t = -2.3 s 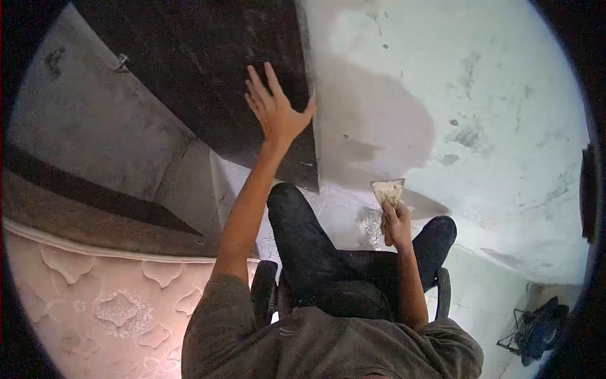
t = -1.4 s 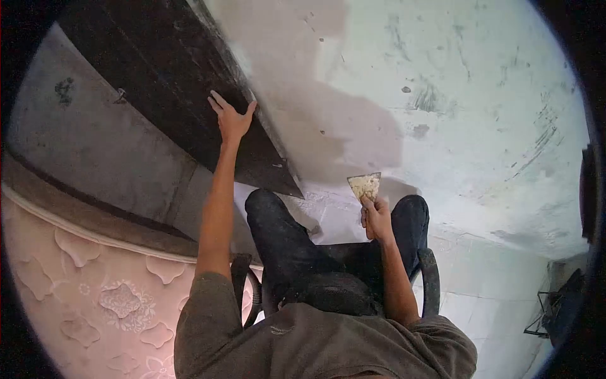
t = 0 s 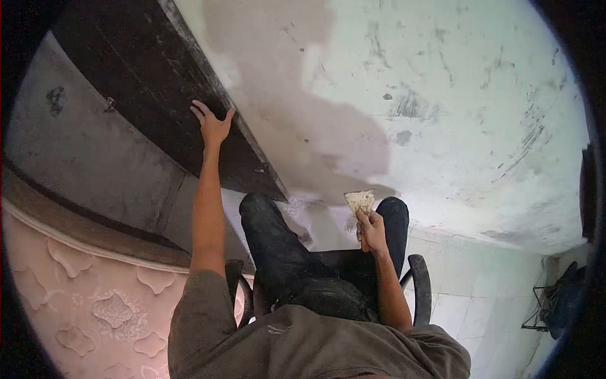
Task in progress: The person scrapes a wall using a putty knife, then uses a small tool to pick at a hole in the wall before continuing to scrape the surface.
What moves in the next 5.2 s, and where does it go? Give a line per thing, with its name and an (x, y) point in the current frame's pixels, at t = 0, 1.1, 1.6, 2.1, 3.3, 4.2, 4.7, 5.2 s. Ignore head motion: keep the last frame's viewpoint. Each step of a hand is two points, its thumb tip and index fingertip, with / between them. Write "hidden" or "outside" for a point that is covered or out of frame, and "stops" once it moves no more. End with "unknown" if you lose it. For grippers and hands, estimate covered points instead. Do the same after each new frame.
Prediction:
putty knife with wooden handle: (362, 210) (340, 205) (328, 203) (327, 207) (353, 206) (352, 195) (347, 198) (349, 178)
dark wooden door: (163, 90) (205, 130) stops
left hand: (233, 107)/(193, 100) (229, 266)/(207, 248) (243, 284)/(226, 273) (245, 291)/(228, 281) (260, 251)/(243, 238) (340, 187)/(339, 196) (342, 191)/(345, 200) (346, 181)/(351, 191)
right hand: (359, 211)/(358, 219) (338, 204)/(336, 210) (327, 206)/(325, 213) (326, 211)/(326, 219) (352, 211)/(349, 213) (354, 208)/(357, 202) (348, 209)/(351, 203) (350, 185)/(354, 190)

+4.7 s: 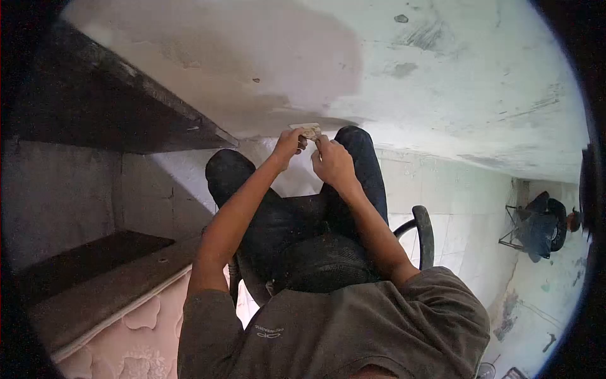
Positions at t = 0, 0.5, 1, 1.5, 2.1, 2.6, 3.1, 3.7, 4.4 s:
putty knife with wooden handle: (312, 135) (316, 113) (310, 108) (317, 111) (325, 118) (316, 118) stops
left hand: (303, 126)/(309, 136) (309, 116)/(317, 126) (309, 113)/(314, 125) (310, 121)/(316, 128) (302, 109)/(310, 116) (308, 107)/(314, 118) (316, 117)/(315, 121) (306, 129)/(306, 132) (303, 126)/(302, 132)
right hand: (319, 152)/(321, 143) (319, 122)/(324, 128) (313, 118)/(323, 122) (325, 117)/(329, 118) (333, 123)/(334, 118) (326, 127)/(327, 122) (322, 122)/(325, 119) (327, 125)/(330, 122) (325, 123)/(330, 121)

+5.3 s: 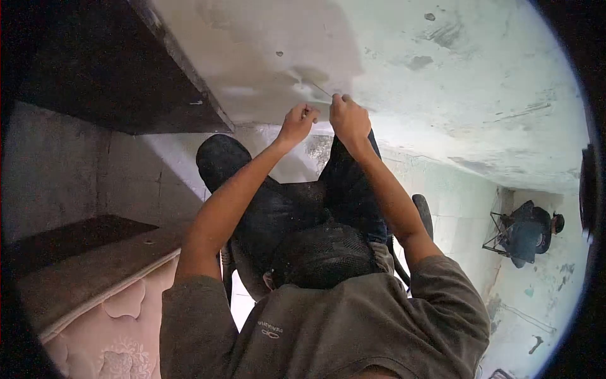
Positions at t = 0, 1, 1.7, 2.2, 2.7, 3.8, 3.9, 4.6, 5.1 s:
putty knife with wooden handle: (326, 93) (318, 93) (317, 90) (316, 88) (319, 92) (319, 88) (314, 91) stops
right hand: (334, 106)/(336, 102) (327, 101)/(328, 99) (329, 99)/(330, 99) (326, 100)/(328, 99) (330, 100)/(333, 99) (327, 96)/(331, 97) (321, 99)/(325, 99) (321, 95)/(326, 95) (326, 96)/(328, 96)

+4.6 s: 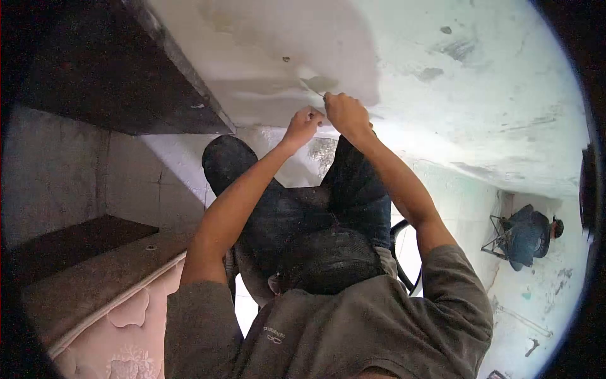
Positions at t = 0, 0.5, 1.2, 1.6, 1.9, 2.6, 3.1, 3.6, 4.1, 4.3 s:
putty knife with wooden handle: (319, 94) (320, 94) (323, 92) (320, 97) (327, 94) (318, 91) (313, 85) (317, 81) (309, 79) (317, 77)
left hand: (321, 116)/(321, 120) (322, 114)/(323, 118) (323, 116)/(324, 120) (323, 118)/(324, 122) (322, 118)/(324, 120) (309, 102)/(315, 110) (308, 99)/(312, 108) stops
right hand: (330, 103)/(334, 103) (335, 104)/(336, 104) (332, 103)/(334, 99) (329, 105)/(332, 104) (337, 103)/(337, 104) (321, 96)/(324, 96) (315, 91)/(317, 90) (321, 91)/(321, 86) (316, 87)/(319, 87) (323, 83)/(326, 83)

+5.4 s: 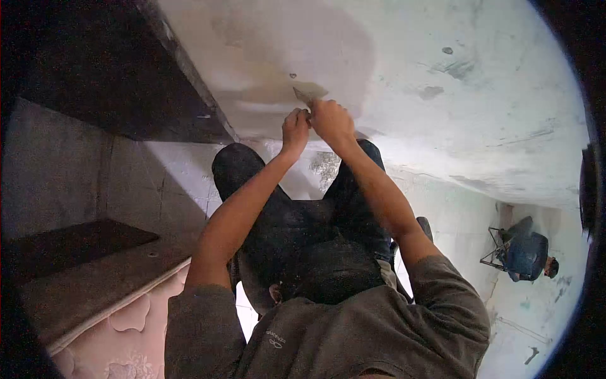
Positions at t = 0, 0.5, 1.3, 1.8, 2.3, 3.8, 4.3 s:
putty knife with wooden handle: (306, 99) (312, 94) (306, 98) (313, 95) (322, 103) (312, 99) (324, 102)

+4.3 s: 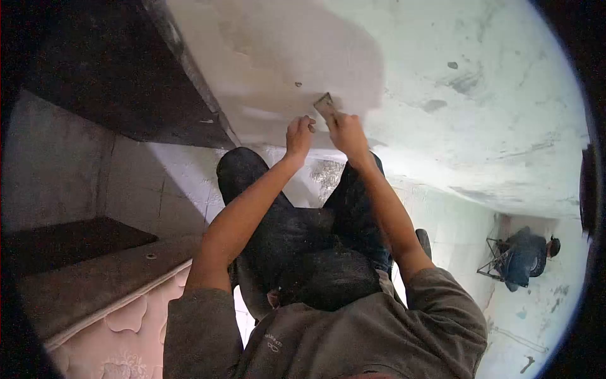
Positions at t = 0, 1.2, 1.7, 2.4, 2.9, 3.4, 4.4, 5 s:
putty knife with wooden handle: (329, 112) (326, 104) (314, 106) (328, 103) (301, 107) (313, 103) (331, 127) (314, 143)
left hand: (308, 117)/(312, 124) (309, 115)/(317, 125) (302, 113)/(312, 120) (301, 112)/(308, 119) (306, 119)/(308, 125) (305, 115)/(308, 120) (320, 113)/(319, 116) (303, 132)/(296, 139)
right hand: (325, 115)/(328, 116) (323, 110)/(328, 117) (317, 111)/(320, 112) (327, 108)/(331, 113) (305, 113)/(312, 117) (314, 112)/(317, 112) (346, 152)/(347, 154) (331, 163)/(334, 156)

